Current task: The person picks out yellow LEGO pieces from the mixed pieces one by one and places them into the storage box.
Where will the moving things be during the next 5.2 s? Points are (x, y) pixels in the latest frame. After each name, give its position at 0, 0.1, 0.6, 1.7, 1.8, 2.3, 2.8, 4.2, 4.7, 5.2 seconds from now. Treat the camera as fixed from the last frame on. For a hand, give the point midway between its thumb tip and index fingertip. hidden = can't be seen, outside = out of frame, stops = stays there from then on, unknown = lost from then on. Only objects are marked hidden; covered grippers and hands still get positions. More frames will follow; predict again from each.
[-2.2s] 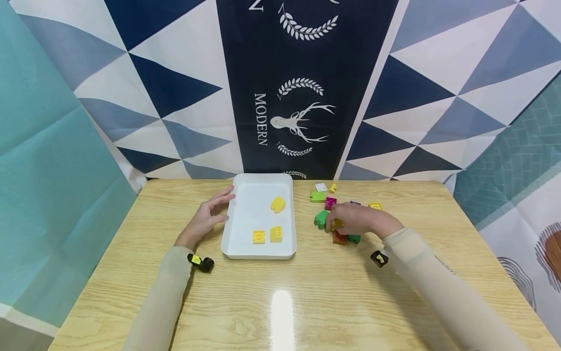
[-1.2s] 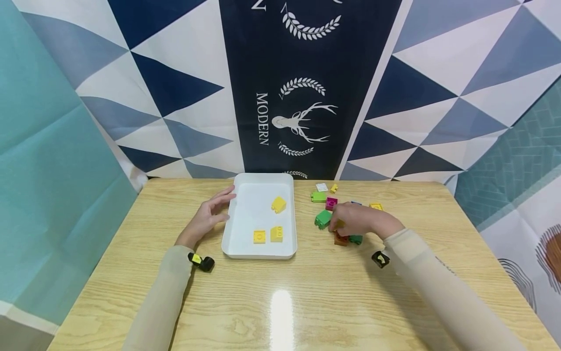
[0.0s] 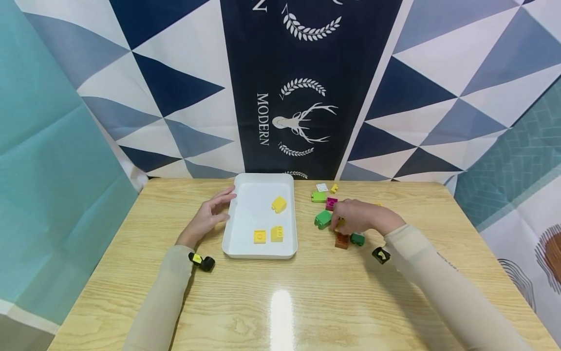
yellow LEGO brick: (340, 222) (341, 221) (342, 213) (329, 201) (327, 201) (317, 200) (302, 200) (268, 200) (264, 206) (262, 214)
right hand: (346, 231) (346, 230) (349, 224) (335, 210) (333, 210) (321, 209) (306, 207) (273, 208) (270, 214) (268, 223)

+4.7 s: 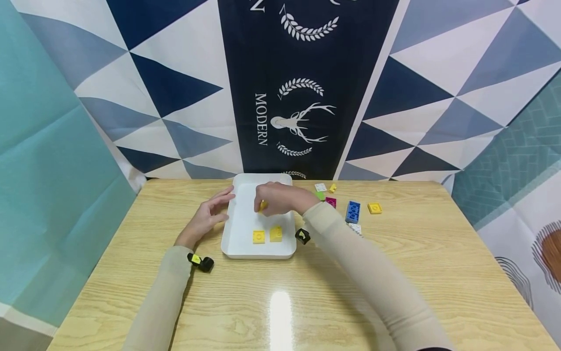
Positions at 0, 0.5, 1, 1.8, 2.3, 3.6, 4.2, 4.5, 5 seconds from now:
yellow LEGO brick: (263, 206) (260, 214) (260, 218) (259, 219) (260, 221) (266, 224) stops
right hand: (269, 214) (267, 223) (266, 226) (265, 227) (264, 226) (261, 223) (264, 222) (268, 221) (282, 217)

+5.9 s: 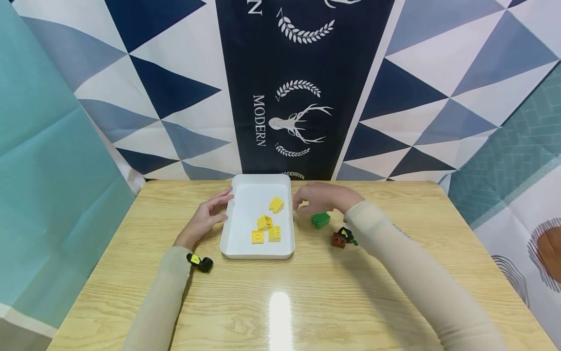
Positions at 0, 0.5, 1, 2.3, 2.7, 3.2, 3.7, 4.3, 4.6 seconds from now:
right hand: (307, 212) (317, 211) (331, 210) (371, 199) (369, 192) (370, 200) (374, 210) stops

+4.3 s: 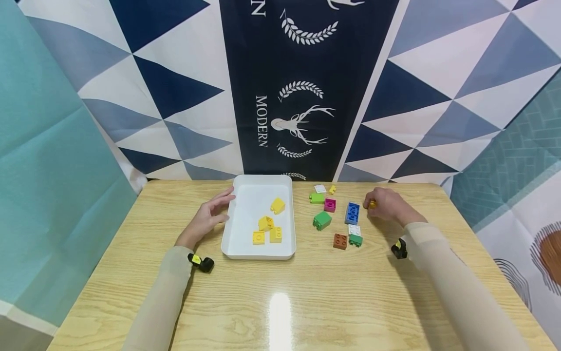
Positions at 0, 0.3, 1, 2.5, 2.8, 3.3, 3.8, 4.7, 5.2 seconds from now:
flat square yellow LEGO piece: (373, 204) (372, 204) (372, 203) (366, 194) (358, 194) (344, 191) (334, 189) (313, 189) (297, 184)
right hand: (377, 212) (377, 212) (377, 212) (370, 202) (361, 200) (350, 198) (338, 197) (321, 196) (304, 192)

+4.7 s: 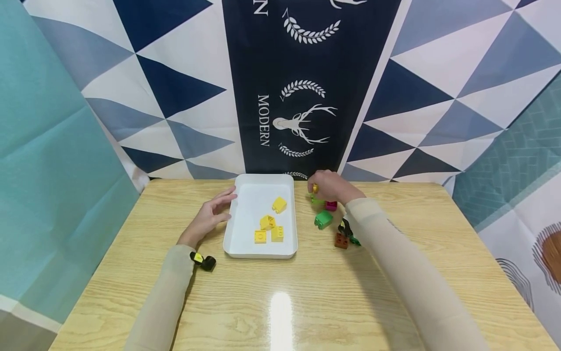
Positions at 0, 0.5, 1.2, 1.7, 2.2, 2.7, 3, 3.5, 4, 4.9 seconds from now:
flat square yellow LEGO piece: (315, 188) (299, 184) (272, 187) (266, 192) (263, 196) (262, 203) (262, 205) stops
right hand: (322, 195) (305, 191) (280, 196) (271, 199) (269, 204) (267, 211) (266, 215) (266, 216) stops

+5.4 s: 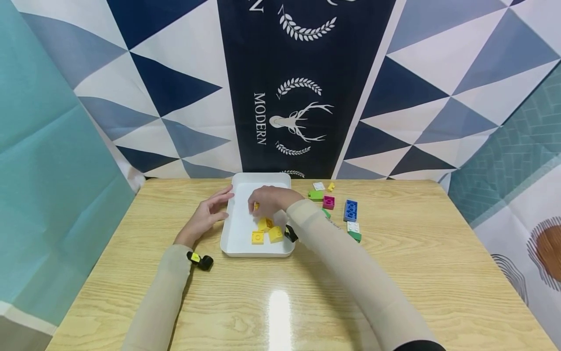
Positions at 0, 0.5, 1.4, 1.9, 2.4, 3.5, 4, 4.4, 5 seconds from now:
right hand: (262, 216) (264, 208) (286, 194) (304, 188) (321, 183) (332, 184) (334, 191) stops

